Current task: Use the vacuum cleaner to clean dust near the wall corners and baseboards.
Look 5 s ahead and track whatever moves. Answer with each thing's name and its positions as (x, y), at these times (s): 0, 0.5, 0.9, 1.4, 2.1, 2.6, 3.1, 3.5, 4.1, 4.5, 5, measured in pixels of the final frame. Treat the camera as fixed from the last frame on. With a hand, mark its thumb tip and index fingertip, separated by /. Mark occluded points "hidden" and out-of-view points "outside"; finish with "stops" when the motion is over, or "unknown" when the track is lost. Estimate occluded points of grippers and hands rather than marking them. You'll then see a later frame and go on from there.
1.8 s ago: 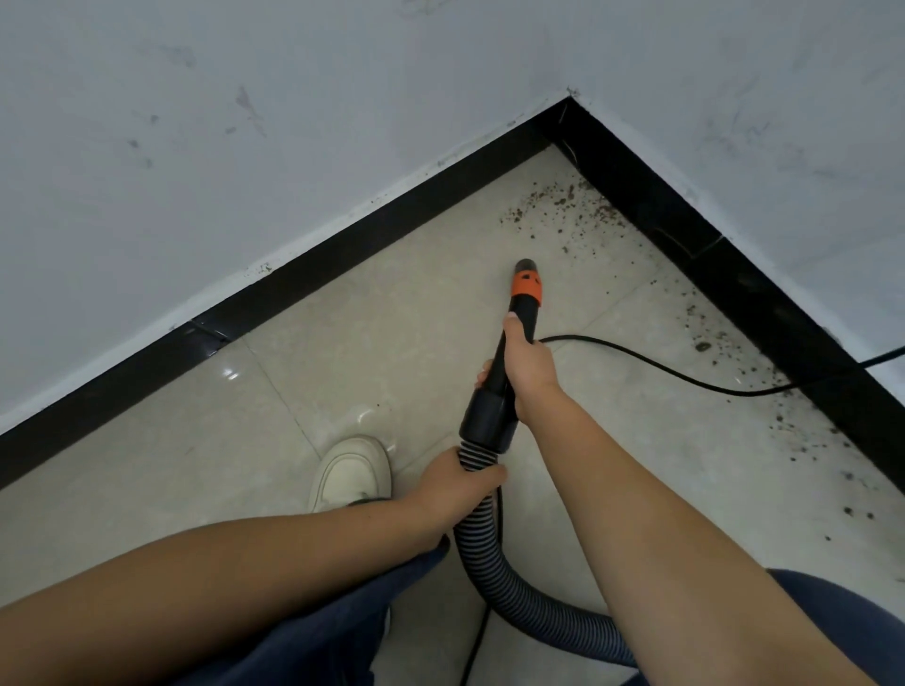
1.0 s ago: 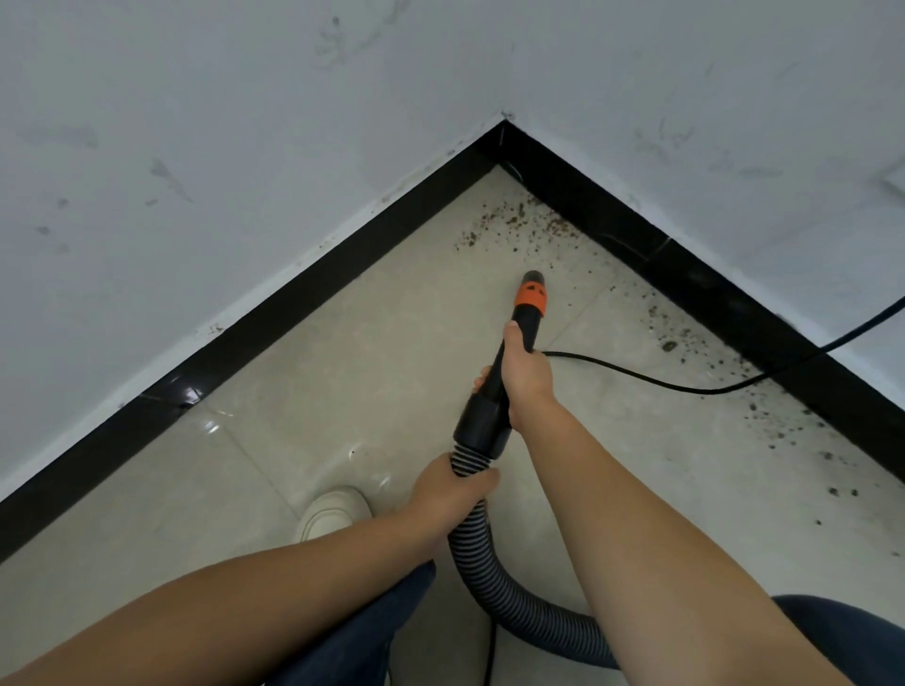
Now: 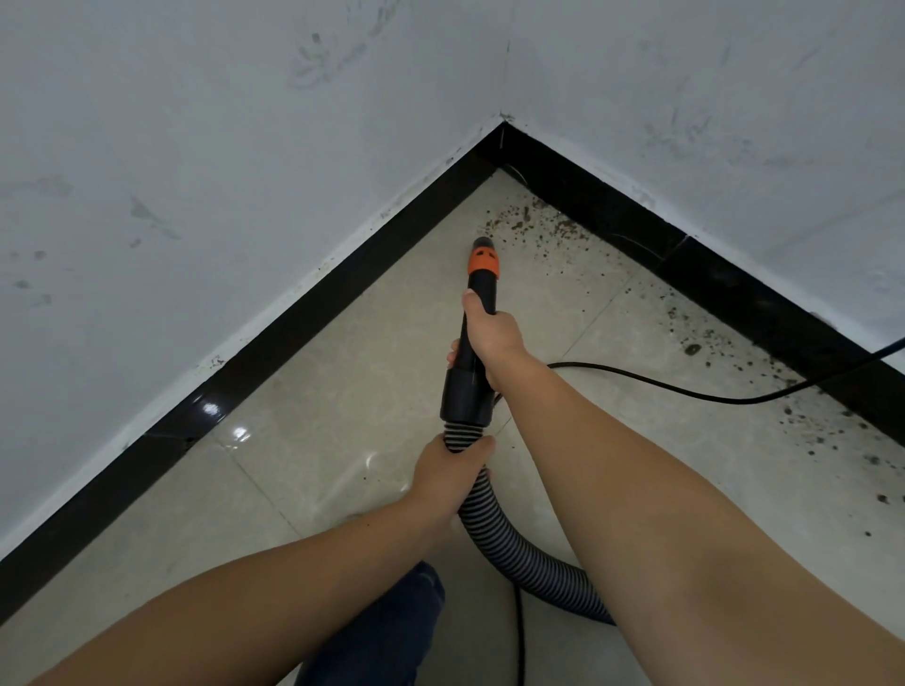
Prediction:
vacuum hose with black and orange nozzle handle: (472, 354) (498, 336) (524, 313) (528, 292) (507, 333) (499, 298) (494, 261) (479, 358) (502, 378) (517, 360) (539, 340)
left hand: (490, 437)/(487, 453) (503, 419)/(499, 432) (528, 389)/(519, 401) (548, 365)/(536, 379) (535, 414)/(529, 420) (518, 371)/(513, 383) (516, 326)/(508, 340) (494, 444)/(489, 453) (497, 467)/(489, 475) (517, 448)/(509, 457) (530, 424)/(524, 429)
right hand: (464, 295)/(464, 323) (501, 278)/(498, 307) (527, 255)/(521, 284) (515, 235)/(516, 264) (486, 275)/(487, 308) (486, 240)/(487, 269) (482, 204)/(485, 232) (474, 295)/(472, 322) (511, 317)/(504, 346) (524, 301)/(518, 327) (549, 284)/(540, 307)

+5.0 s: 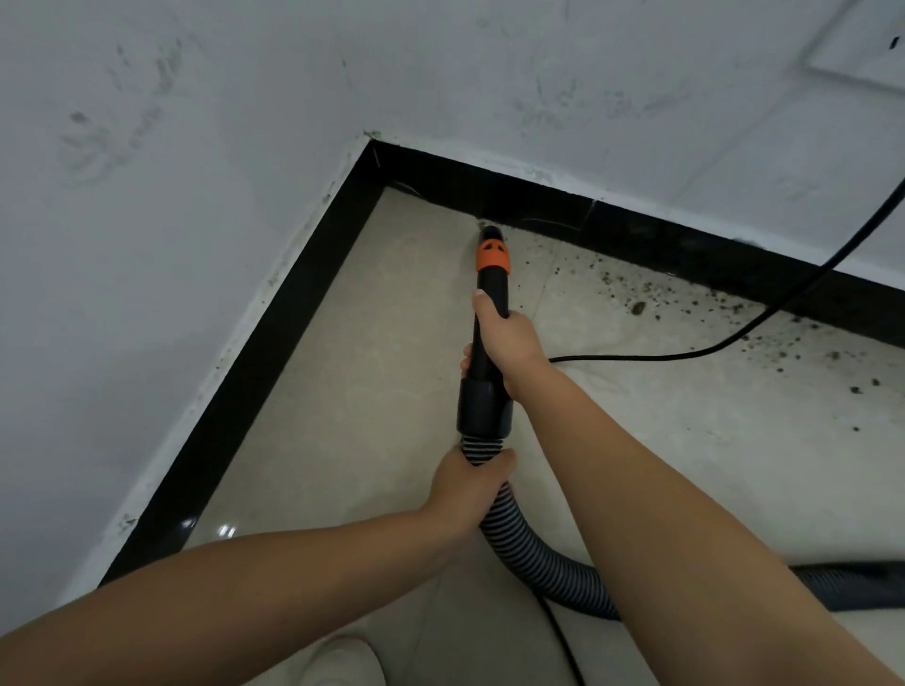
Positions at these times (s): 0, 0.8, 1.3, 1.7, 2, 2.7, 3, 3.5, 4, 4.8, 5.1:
vacuum hose with black and orange nozzle handle: (486, 359) (495, 350) (468, 407) (511, 458) (499, 421) (543, 407) (553, 379) (528, 359) (530, 419) (581, 425) (590, 398)
left hand: (509, 450)/(505, 458) (511, 438)/(507, 448) (504, 508)/(497, 519) (522, 578)/(515, 582) (520, 526)/(512, 532) (544, 510)/(535, 516) (551, 477)/(542, 483) (543, 453)/(534, 459) (513, 516)/(508, 517) (564, 527)/(555, 528) (582, 493)/(571, 494)
right hand: (475, 297)/(476, 324) (486, 284)/(486, 313) (450, 337)/(453, 372) (499, 381)/(494, 415) (486, 345)/(485, 377) (546, 334)/(536, 365) (560, 316)/(552, 345) (524, 293)/(519, 322) (546, 352)/(531, 380) (597, 358)/(581, 387) (602, 331)/(586, 360)

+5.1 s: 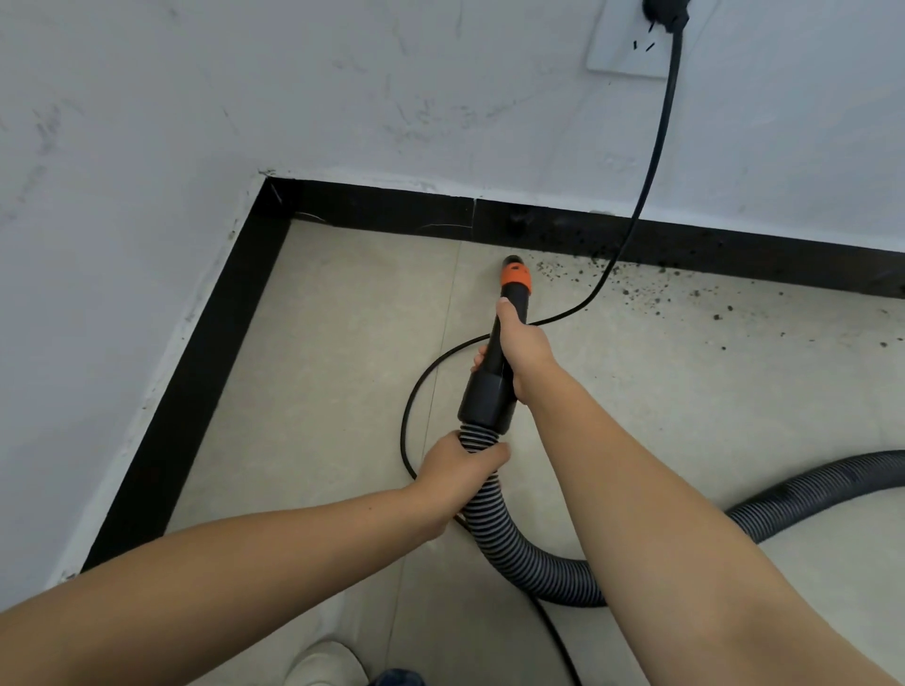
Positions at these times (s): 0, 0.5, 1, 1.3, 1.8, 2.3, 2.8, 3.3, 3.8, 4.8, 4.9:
vacuum hose with black and orange nozzle handle: (498, 362) (505, 355) (504, 346) (538, 348) (487, 365) (605, 413) (723, 445) (593, 450) (600, 426) (595, 393) (610, 384)
left hand: (506, 444)/(498, 448) (509, 439)/(501, 445) (514, 426)/(506, 430) (539, 427)/(530, 433) (522, 464)/(508, 465) (572, 561)/(558, 522) (670, 587)/(644, 533) (614, 551)/(584, 526) (613, 520)/(596, 510) (615, 477)/(601, 475) (621, 469)/(608, 469)
right hand: (497, 304)/(491, 332) (507, 301)/(500, 329) (500, 291)/(498, 317) (540, 294)/(532, 323) (466, 305)/(465, 337) (615, 372)/(584, 394) (749, 400)/(697, 418) (591, 386)/(578, 417) (599, 366)/(588, 392) (591, 332)/(580, 360) (612, 327)/(600, 354)

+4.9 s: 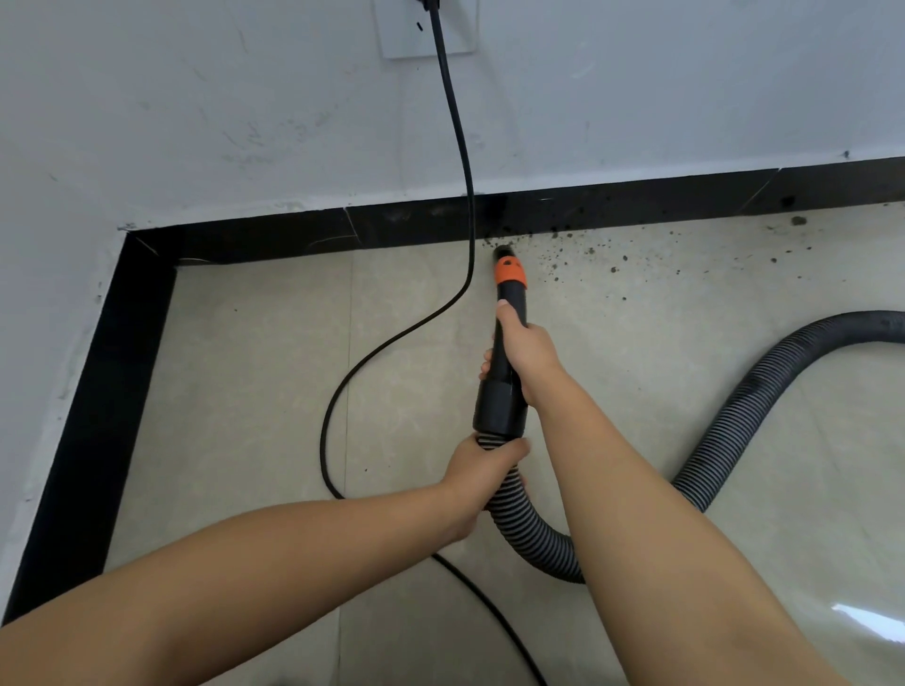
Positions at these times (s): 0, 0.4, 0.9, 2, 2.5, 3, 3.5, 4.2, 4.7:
vacuum hose with black and orange nozzle handle: (503, 362) (519, 348) (510, 346) (505, 393) (539, 414) (605, 388) (668, 365) (638, 342) (632, 328)
left hand: (527, 444)/(518, 447) (540, 427)/(531, 430) (541, 425)/(532, 431) (504, 487)/(496, 490) (524, 511)/(516, 510) (619, 482)/(605, 476) (693, 458)/(673, 446) (671, 425)/(655, 423) (676, 408)/(658, 409)
right hand: (495, 306)/(492, 335) (514, 289)/(509, 318) (492, 290)/(492, 321) (519, 337)/(510, 365) (564, 361)/(550, 387) (602, 328)/(593, 362) (650, 305)/(646, 339) (614, 284)/(614, 317) (602, 272)/(607, 305)

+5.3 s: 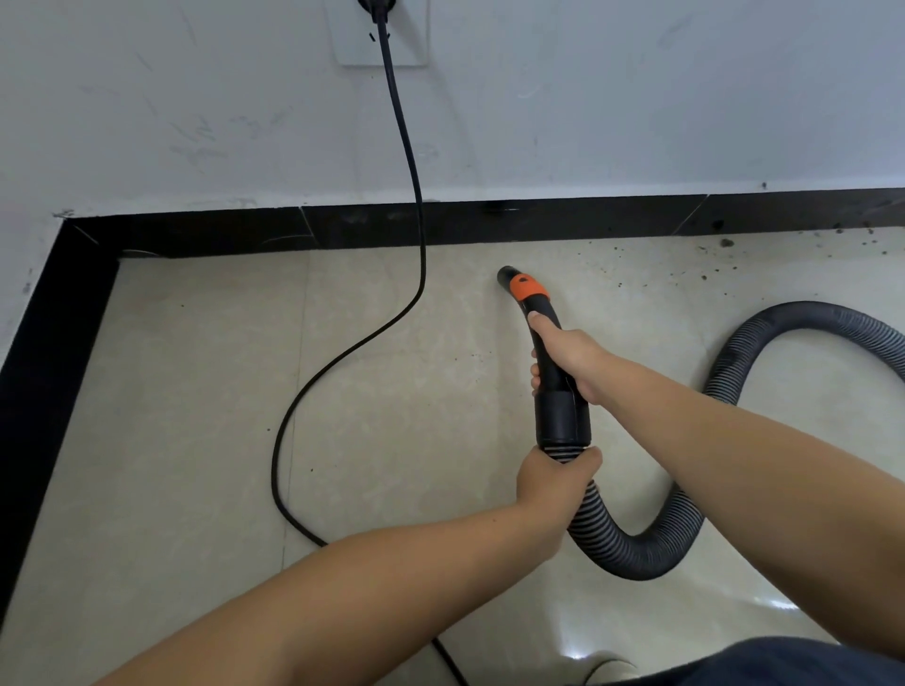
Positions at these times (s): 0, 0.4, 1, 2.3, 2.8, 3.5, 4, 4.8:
vacuum hose with black and orange nozzle handle: (556, 373) (571, 376) (620, 371) (595, 311) (604, 344) (647, 344) (674, 344) (693, 323)
left hand: (600, 455)/(586, 452) (604, 462)/(589, 461) (634, 454)/(620, 451) (587, 384)/(572, 385) (573, 412)/(555, 411) (632, 415)/(613, 415) (651, 413)/(635, 409) (682, 385)/(662, 385)
right hand: (526, 317)/(533, 351) (556, 317)/(556, 352) (614, 315)/(607, 346) (612, 266)/(599, 294) (639, 305)/(617, 330) (665, 293)/(640, 322) (705, 306)/(681, 330) (717, 277)/(694, 305)

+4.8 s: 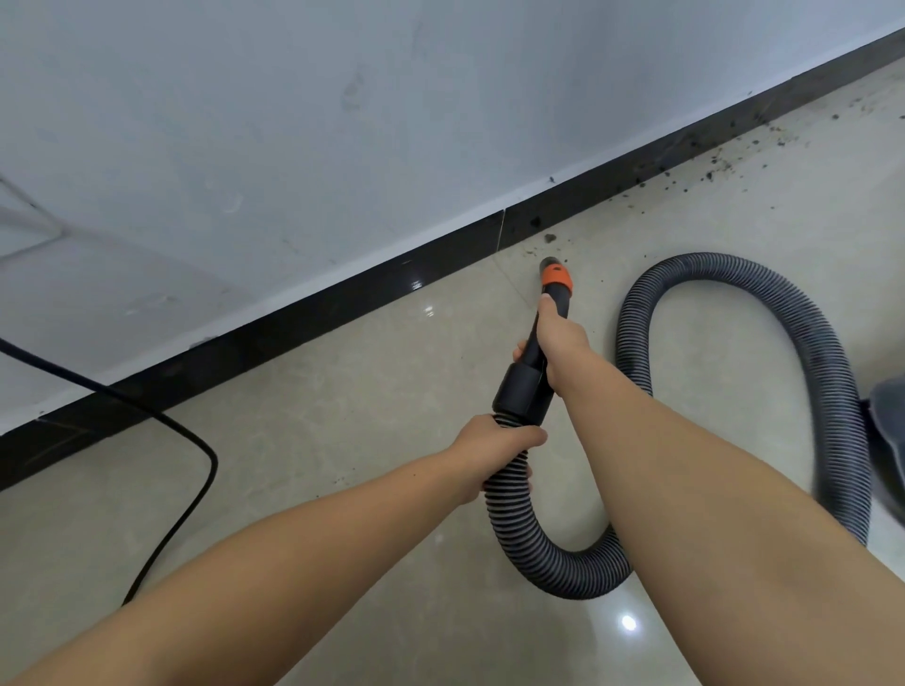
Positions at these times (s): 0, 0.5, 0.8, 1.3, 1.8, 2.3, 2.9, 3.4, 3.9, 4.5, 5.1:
vacuum hose with black and orange nozzle handle: (534, 356) (518, 338) (542, 343) (565, 336) (582, 323) (560, 324) (614, 377) (662, 333) (647, 330) (862, 27) hidden
left hand: (545, 436)/(530, 438) (537, 412)/(524, 417) (562, 423)/(548, 428) (583, 413)/(570, 417) (593, 396)/(579, 399) (583, 397)/(572, 402) (624, 468)/(603, 469) (671, 413)/(649, 413) (672, 412)/(647, 412) (859, 331)/(774, 269) unknown
right hand: (540, 297)/(534, 328) (515, 279)/(512, 309) (535, 287)/(534, 317) (559, 278)/(555, 309) (580, 267)/(576, 297) (553, 265)/(550, 297) (618, 320)/(613, 348) (664, 281)/(657, 309) (637, 276)/(629, 307) outside unknown

